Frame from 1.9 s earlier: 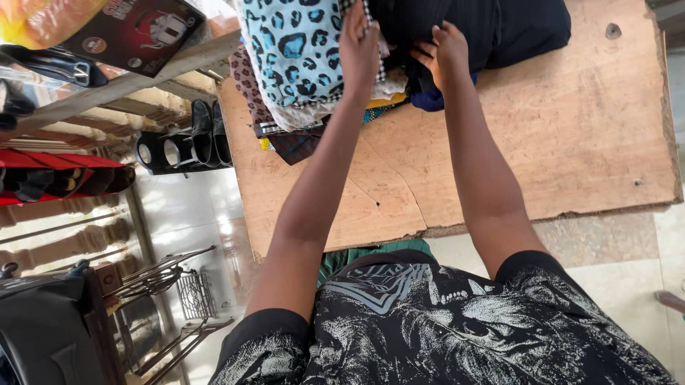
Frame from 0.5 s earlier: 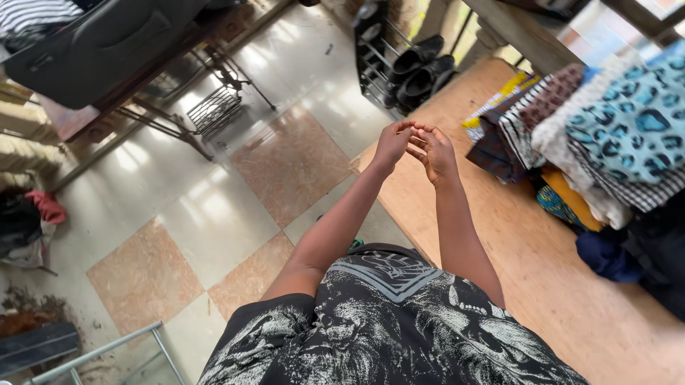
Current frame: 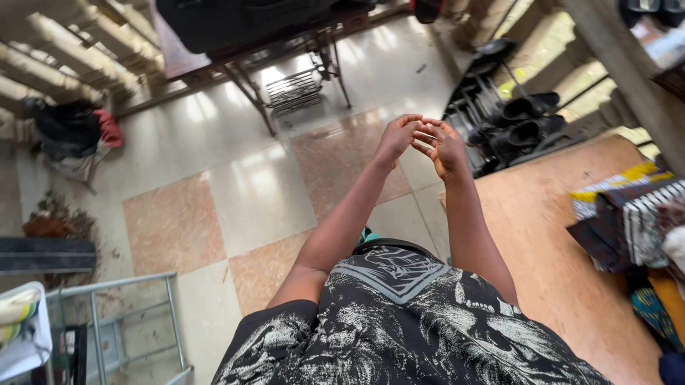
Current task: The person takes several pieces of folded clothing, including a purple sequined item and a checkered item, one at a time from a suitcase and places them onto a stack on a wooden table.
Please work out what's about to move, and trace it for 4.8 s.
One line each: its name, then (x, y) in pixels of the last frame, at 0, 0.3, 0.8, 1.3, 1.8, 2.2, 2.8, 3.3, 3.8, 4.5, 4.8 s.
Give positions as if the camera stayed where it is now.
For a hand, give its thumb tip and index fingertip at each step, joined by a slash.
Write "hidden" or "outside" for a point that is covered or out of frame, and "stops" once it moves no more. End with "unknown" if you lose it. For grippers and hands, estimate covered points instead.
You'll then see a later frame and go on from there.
left hand: (417, 123)/(421, 118) (336, 114)/(342, 110) (282, 97)/(286, 93) (285, 13)/(290, 10) outside outside outside outside outside outside outside
right hand: (430, 126)/(425, 121) (352, 114)/(346, 113) (295, 91)/(290, 94) (301, 2)/(294, 7) outside outside outside outside outside outside outside

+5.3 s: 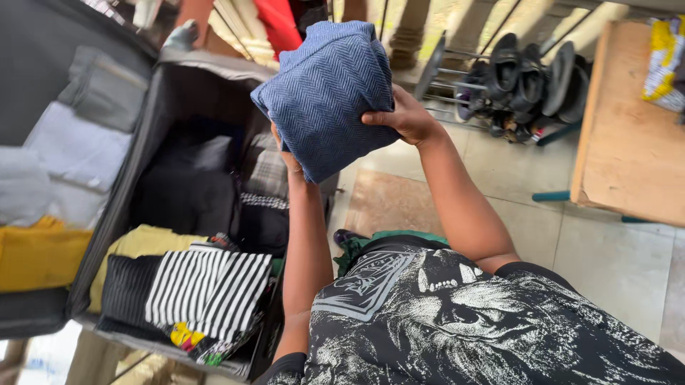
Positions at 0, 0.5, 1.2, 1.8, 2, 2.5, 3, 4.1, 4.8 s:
blue herringbone folded garment: (326, 98) (506, 73) (664, 162) outside outside outside outside outside outside
left hand: (277, 119)/(292, 102) (575, 95)/(552, 75) outside outside outside outside outside outside outside
right hand: (368, 120)/(359, 85) (634, 114)/(636, 89) outside outside outside outside outside outside outside

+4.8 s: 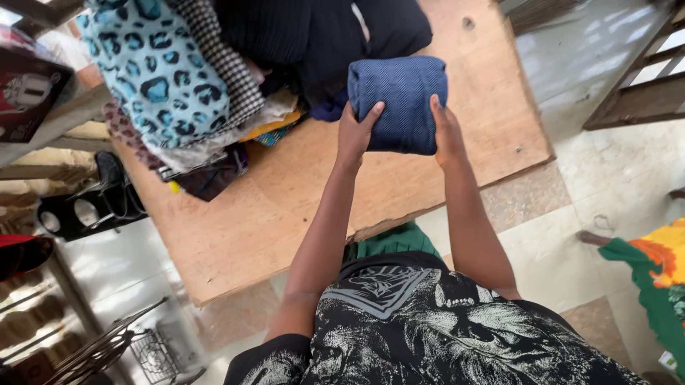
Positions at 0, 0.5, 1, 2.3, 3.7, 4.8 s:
blue herringbone folded garment: (398, 104) (431, 56) outside hidden hidden hidden
left hand: (384, 101)/(370, 93) (417, 61)/(392, 54) (408, 27)/outside (262, 337)/(255, 326) outside outside
right hand: (437, 95)/(429, 93) (462, 46)/(456, 50) outside (271, 337)/(253, 328) outside outside

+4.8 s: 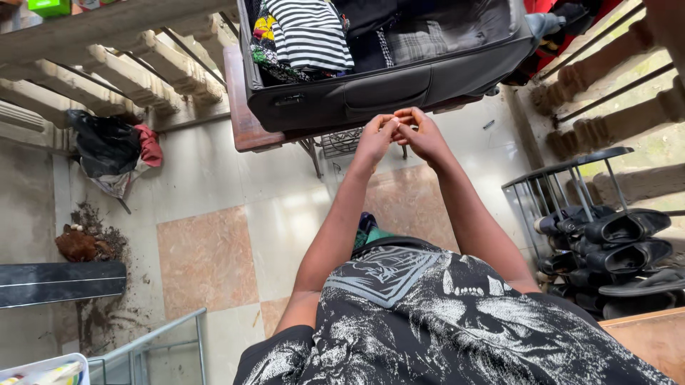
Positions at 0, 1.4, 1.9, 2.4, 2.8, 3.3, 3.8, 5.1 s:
black folded garment: (366, 13) outside outside outside outside (428, 4) (520, 160) outside
left hand: (395, 119)/(398, 118) outside outside outside outside (423, 21)/(431, 37) (511, 154)/(510, 168) outside
right hand: (398, 123)/(397, 116) outside outside outside outside (459, 48)/(467, 52) (523, 209)/(529, 208) outside

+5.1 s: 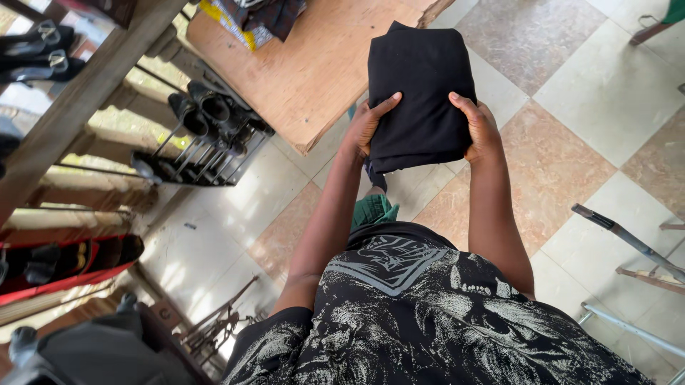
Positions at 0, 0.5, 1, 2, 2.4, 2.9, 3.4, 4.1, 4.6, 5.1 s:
black folded garment: (421, 98) outside outside outside outside outside outside hidden hidden hidden
left hand: (398, 95)/(401, 93) outside outside outside outside outside outside (299, 164)/(286, 164) (293, 251)/(281, 254) (205, 344)/(196, 349)
right hand: (454, 94)/(446, 92) outside outside outside outside outside outside (291, 165)/(280, 170) (285, 257)/(279, 262) (196, 351)/(197, 355)

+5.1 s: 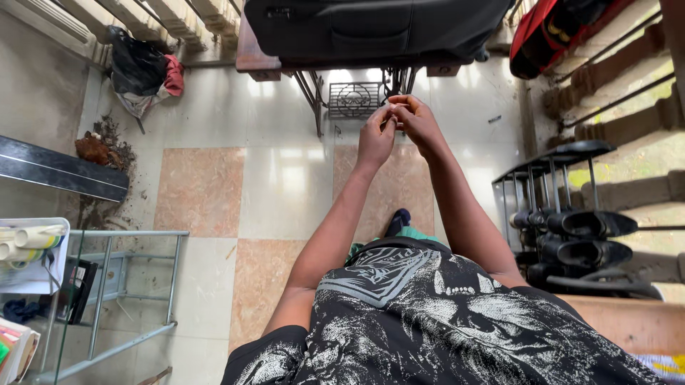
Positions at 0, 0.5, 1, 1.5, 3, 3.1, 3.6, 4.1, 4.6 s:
dark grey satin folded garment: hidden hidden outside outside outside outside outside (578, 82) (561, 311)
left hand: (392, 117)/(395, 107) (419, 58)/(423, 49) outside outside outside outside outside (563, 39)/(570, 55) (564, 274)/(573, 284)
right hand: (394, 106)/(391, 100) (423, 49)/(417, 47) outside outside outside outside outside (631, 77)/(618, 78) (578, 364)/(583, 348)

